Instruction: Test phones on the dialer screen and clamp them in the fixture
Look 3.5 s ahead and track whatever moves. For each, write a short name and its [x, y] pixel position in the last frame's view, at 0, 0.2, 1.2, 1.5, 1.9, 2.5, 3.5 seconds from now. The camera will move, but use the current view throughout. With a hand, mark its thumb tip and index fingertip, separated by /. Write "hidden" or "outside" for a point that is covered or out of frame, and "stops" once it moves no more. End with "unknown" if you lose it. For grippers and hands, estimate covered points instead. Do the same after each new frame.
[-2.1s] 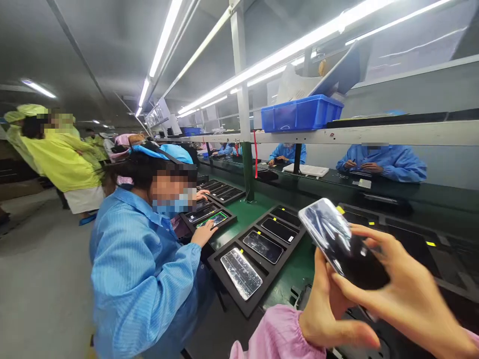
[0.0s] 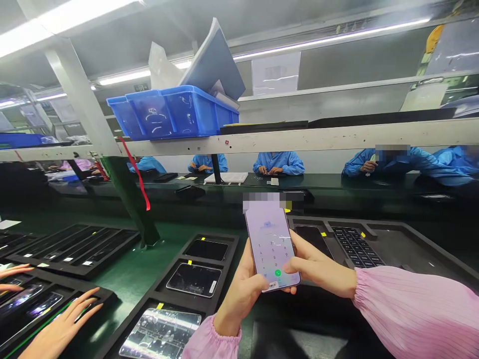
left hand: [273, 283]/[263, 229] [277, 281]/[269, 232] [286, 268]/[271, 233] [287, 262]/[273, 235] [282, 276]/[267, 230] [272, 277]/[268, 235] [268, 280]/[260, 234]
right hand: [285, 269]/[268, 236] [287, 270]/[269, 232] [277, 251]/[270, 238] [279, 251]/[272, 243] [284, 259]/[269, 237] [290, 274]/[267, 237] [296, 278]/[264, 236]

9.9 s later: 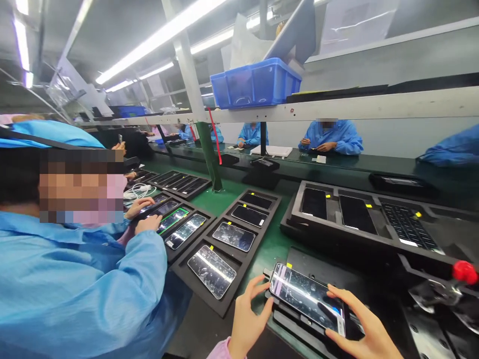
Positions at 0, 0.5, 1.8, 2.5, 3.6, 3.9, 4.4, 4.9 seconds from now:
smartphone with protective film: [308, 299] [310, 297] [310, 295] [312, 296] [365, 320] [365, 321] [370, 321] [365, 322]
black sliding phone holder: [305, 312] [305, 312] [305, 312] [305, 312] [350, 328] [344, 326] [341, 323] [341, 323]
left hand: [269, 299]/[265, 277] [271, 301]/[276, 282] [294, 258]/[296, 263] [294, 263]/[293, 272] [307, 264]/[328, 263] [314, 272]/[327, 265] [344, 316]/[330, 285] [340, 305]/[326, 273]
right hand: [334, 326]/[332, 289] [338, 328]/[337, 287] [354, 328]/[354, 306] [349, 318]/[344, 301] [335, 320]/[332, 306] [347, 334]/[342, 310] [338, 335]/[359, 313] [443, 249]/[442, 250]

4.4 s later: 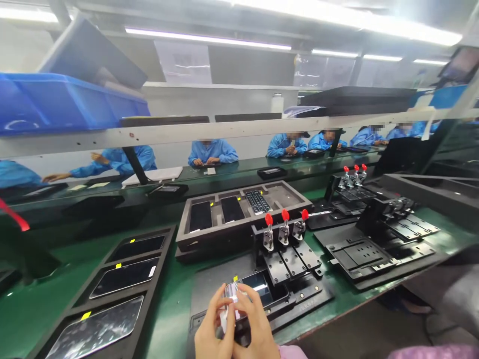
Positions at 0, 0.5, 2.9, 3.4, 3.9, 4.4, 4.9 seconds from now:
smartphone with protective film: [249, 292] [249, 296] hidden hidden [244, 305] stops
red-knobbed toggle clamp: [269, 233] [267, 234] hidden hidden [270, 246] stops
right hand: [234, 331]/[237, 297] [258, 216]/[260, 215] unknown

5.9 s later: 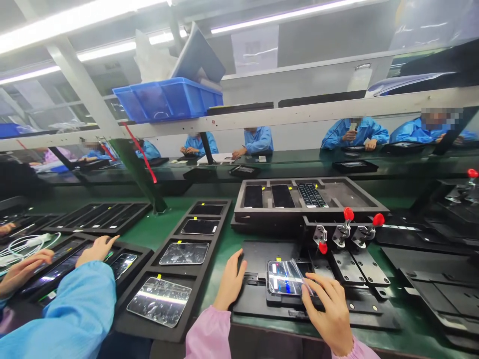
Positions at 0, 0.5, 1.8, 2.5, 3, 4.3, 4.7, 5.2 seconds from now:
smartphone with protective film: [290, 278] [291, 278] [293, 276] [291, 276] [291, 276] [329, 279] [317, 279] [317, 278]
red-knobbed toggle clamp: [321, 239] [321, 239] [321, 239] [321, 238] [321, 238] [322, 228] stops
black sliding phone holder: [290, 290] [290, 290] [290, 290] [290, 290] [290, 290] [330, 292] [318, 291] [319, 290]
left hand: [244, 262]/[243, 251] [244, 264]/[244, 253] [281, 286]/[276, 285] [272, 278]/[270, 283] [274, 276]/[274, 283] [301, 277]/[300, 284] [296, 277]/[292, 283] [291, 280]/[289, 284]
right hand: [306, 288]/[305, 283] [303, 295]/[304, 288] [293, 297]/[289, 298] [320, 245]/[323, 230] [321, 244]/[322, 226] [409, 281]/[405, 279] [368, 306]/[371, 296] [391, 277]/[388, 266]

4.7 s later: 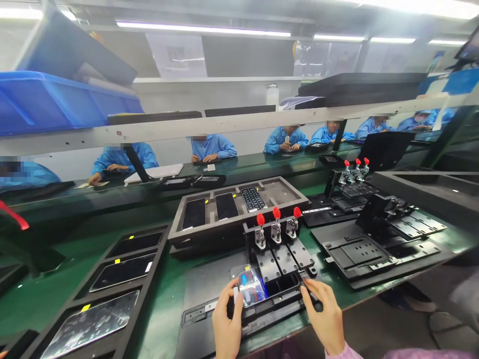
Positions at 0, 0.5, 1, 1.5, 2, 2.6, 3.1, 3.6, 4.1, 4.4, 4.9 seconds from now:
red-knobbed toggle clamp: [276, 227] [276, 227] [276, 234] stops
left hand: [242, 293]/[241, 300] [238, 298]/[238, 304] [240, 295]/[242, 297] [240, 298]/[244, 288] [240, 296]/[243, 279] [240, 293]/[243, 295] [240, 296]/[243, 291] [240, 295]/[242, 297] stops
right hand: [304, 291]/[306, 280] [309, 262]/[306, 254] [281, 245]/[278, 241] [278, 262]/[275, 243] [303, 282]/[293, 265] [310, 277]/[310, 266] [316, 272]/[321, 259] [319, 271]/[321, 263] [319, 270]/[318, 266] [318, 270]/[317, 268] [317, 265]/[317, 262]

